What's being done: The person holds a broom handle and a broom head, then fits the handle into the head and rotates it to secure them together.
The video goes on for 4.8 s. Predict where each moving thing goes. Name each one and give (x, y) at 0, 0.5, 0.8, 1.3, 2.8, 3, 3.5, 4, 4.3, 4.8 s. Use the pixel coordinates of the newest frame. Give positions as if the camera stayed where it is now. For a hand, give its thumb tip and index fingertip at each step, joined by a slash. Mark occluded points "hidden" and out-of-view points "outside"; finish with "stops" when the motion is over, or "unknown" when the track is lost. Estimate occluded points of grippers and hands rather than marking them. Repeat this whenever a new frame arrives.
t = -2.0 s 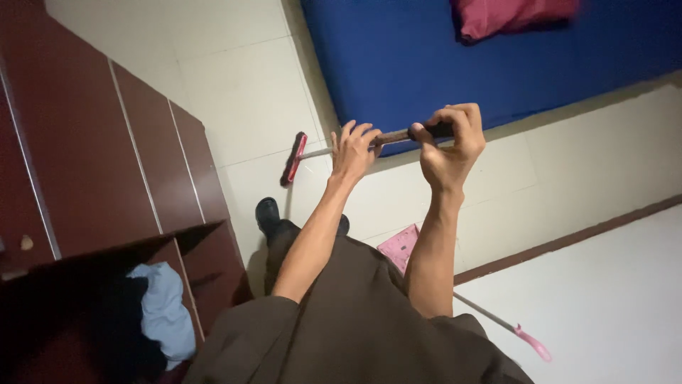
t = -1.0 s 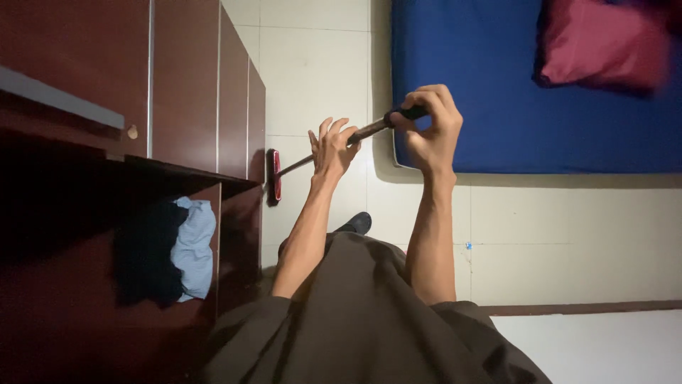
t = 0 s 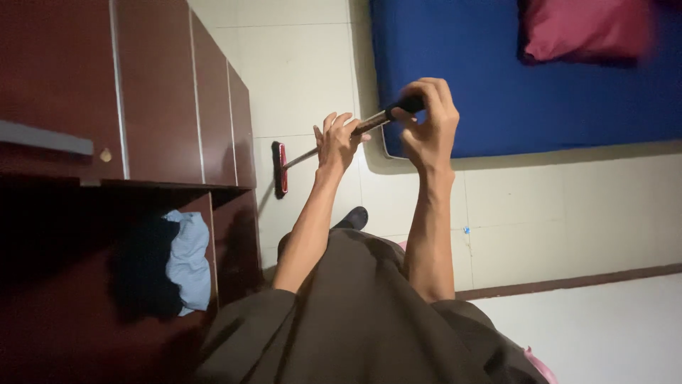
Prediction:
broom with red head and dark grip: (339, 139) (405, 129) (439, 128) (435, 111) (408, 123) (418, 141) (434, 181) (439, 192) (429, 178) (399, 149)
left hand: (370, 138)/(362, 125) (431, 135)/(423, 123) (466, 136)/(456, 123) (450, 122)/(453, 111) (405, 149)/(418, 142) (417, 165)/(429, 156) (433, 200)/(447, 193) (442, 207)/(452, 199) (430, 194)/(441, 187) (399, 165)/(414, 155)
right hand: (400, 113)/(406, 94) (481, 106)/(500, 88) (525, 105)/(545, 87) (524, 100)/(554, 86) (449, 144)/(466, 146) (463, 164)/(481, 170) (493, 208)/(518, 214) (508, 210)/(529, 216) (494, 203)/(513, 210) (448, 173)/(462, 175)

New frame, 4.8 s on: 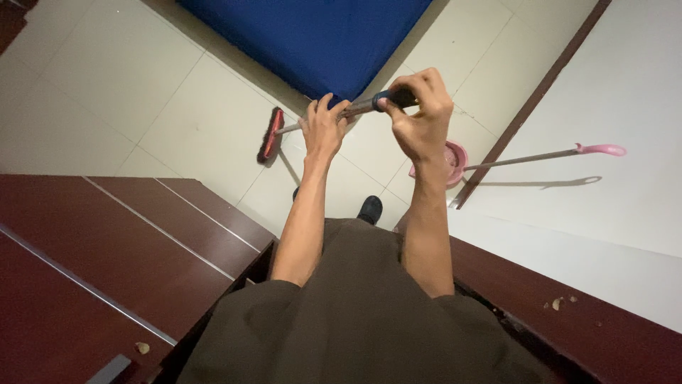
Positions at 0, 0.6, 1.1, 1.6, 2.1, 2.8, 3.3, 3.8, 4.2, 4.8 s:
broom with red head and dark grip: (330, 115) (363, 119) (399, 124) (386, 135) (306, 157) (262, 196) (276, 170) (318, 122) (358, 81) (386, 50)
left hand: (345, 122)/(347, 103) (379, 124)/(381, 108) (414, 126)/(413, 108) (387, 134)/(392, 116) (323, 147)/(323, 132) (289, 172)/(278, 164) (298, 148)/(288, 142) (338, 104)/(324, 99) (373, 67)/(358, 61) (398, 43)/(386, 39)
right hand: (380, 99)/(390, 90) (420, 97)/(435, 84) (465, 92)/(486, 80) (440, 97)/(455, 86) (348, 121)/(350, 109) (286, 159)/(277, 144) (297, 129)/(285, 107) (354, 66)/(345, 41) (402, 8)/outside outside

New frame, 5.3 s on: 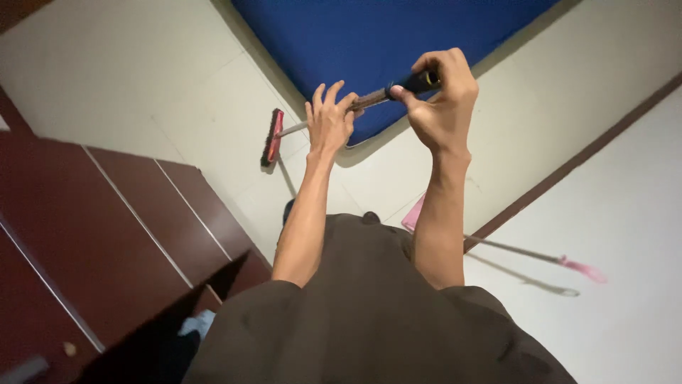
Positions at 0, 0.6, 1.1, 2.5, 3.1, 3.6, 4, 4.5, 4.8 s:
broom with red head and dark grip: (337, 112) (305, 119) (319, 140) (409, 226) (421, 226) (414, 177) (412, 116) (392, 128) (364, 159)
left hand: (352, 115)/(356, 99) (322, 131)/(329, 116) (337, 155)/(343, 145) (422, 229)/(430, 224) (422, 211)/(437, 191) (436, 160)/(455, 139) (437, 119)/(464, 86) (406, 140)/(436, 111) (370, 178)/(424, 149)
right hand: (392, 89)/(417, 72) (336, 121)/(355, 106) (353, 156)/(370, 146) (466, 252)/(485, 246) (454, 223)/(519, 230) (427, 168)/(464, 165) (418, 116)/(444, 112) (398, 132)/(422, 131) (380, 160)/(396, 163)

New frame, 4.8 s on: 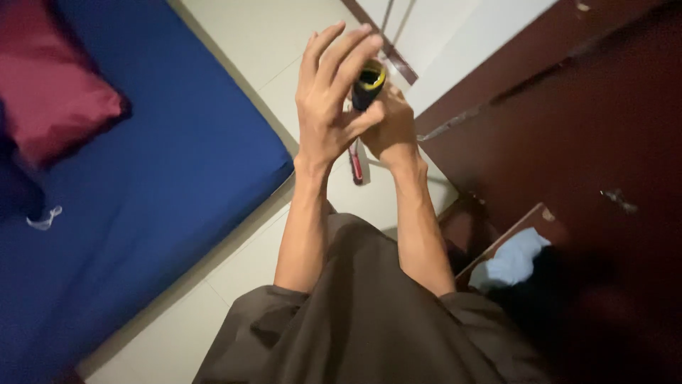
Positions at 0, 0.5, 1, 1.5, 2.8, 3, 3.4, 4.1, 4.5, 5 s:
broom with red head and dark grip: (362, 115) (410, 170) (396, 154) (366, 112) (351, 93) (366, 101) (408, 140) (441, 165) (429, 150) (381, 108)
left hand: (394, 100)/(373, 44) (414, 158)/(421, 130) (396, 138)/(401, 115) (356, 85)/(363, 52) (362, 55)/(367, 21) (378, 62)/(380, 34) (417, 103)/(420, 81) (456, 142)/(462, 118) (447, 122)/(451, 92) (393, 71)/(397, 37)
right hand: (352, 107)/(356, 89) (403, 150)/(406, 153) (390, 137)/(394, 131) (370, 127)/(370, 98) (355, 91)/(359, 90) (367, 97)/(374, 90) (397, 140)/(408, 127) (422, 162)/(431, 150) (411, 143)/(419, 129) (373, 105)/(377, 102)

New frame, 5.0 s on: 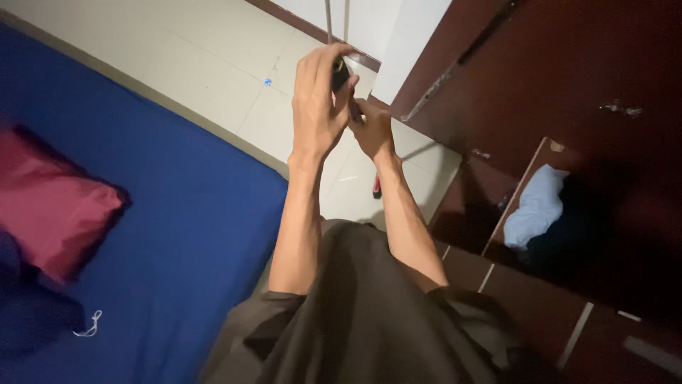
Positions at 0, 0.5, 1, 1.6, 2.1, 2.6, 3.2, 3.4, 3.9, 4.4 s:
broom with red head and dark grip: (357, 115) (313, 99) (332, 98) (418, 103) (416, 97) (365, 85) (328, 80) (310, 84) (284, 85) (285, 88)
left hand: (355, 79)/(347, 48) (310, 58)/(304, 16) (317, 58)/(304, 31) (410, 71)/(402, 49) (406, 68)/(394, 49) (350, 59)/(335, 35) (303, 56)/(286, 40) (283, 61)/(264, 47) (254, 57)/(233, 45) (251, 57)/(233, 44)
right hand: (348, 112)/(352, 108) (309, 87)/(311, 70) (329, 95)/(335, 90) (404, 112)/(405, 96) (398, 107)/(397, 81) (355, 96)/(354, 85) (322, 89)/(317, 76) (302, 94)/(301, 77) (281, 95)/(276, 82) (286, 94)/(280, 87)

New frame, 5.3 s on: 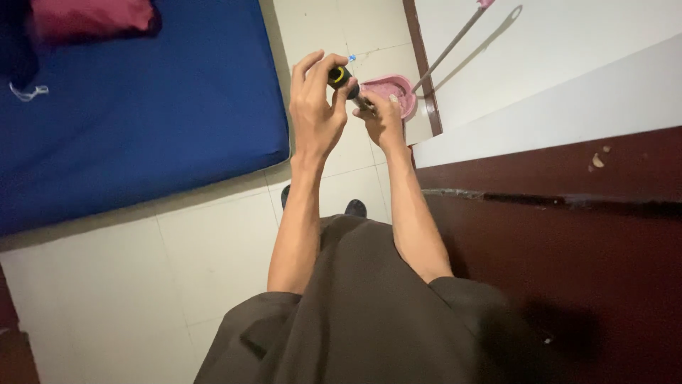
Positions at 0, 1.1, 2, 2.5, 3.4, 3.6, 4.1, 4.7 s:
broom with red head and dark grip: (367, 108) (361, 126) (308, 108) (283, 91) (306, 102) (295, 99) (278, 85) (250, 68)
left hand: (351, 80)/(343, 62) (361, 88)/(350, 69) (275, 69)/(268, 46) (265, 44)/(256, 15) (271, 62)/(264, 38) (264, 53)/(259, 28) (267, 43)/(266, 17) (210, 21)/outside
right hand: (357, 108)/(357, 92) (352, 124)/(352, 116) (301, 115)/(303, 103) (283, 93)/(286, 80) (303, 109)/(309, 98) (295, 106)/(303, 95) (289, 78)/(288, 67) (259, 75)/(261, 61)

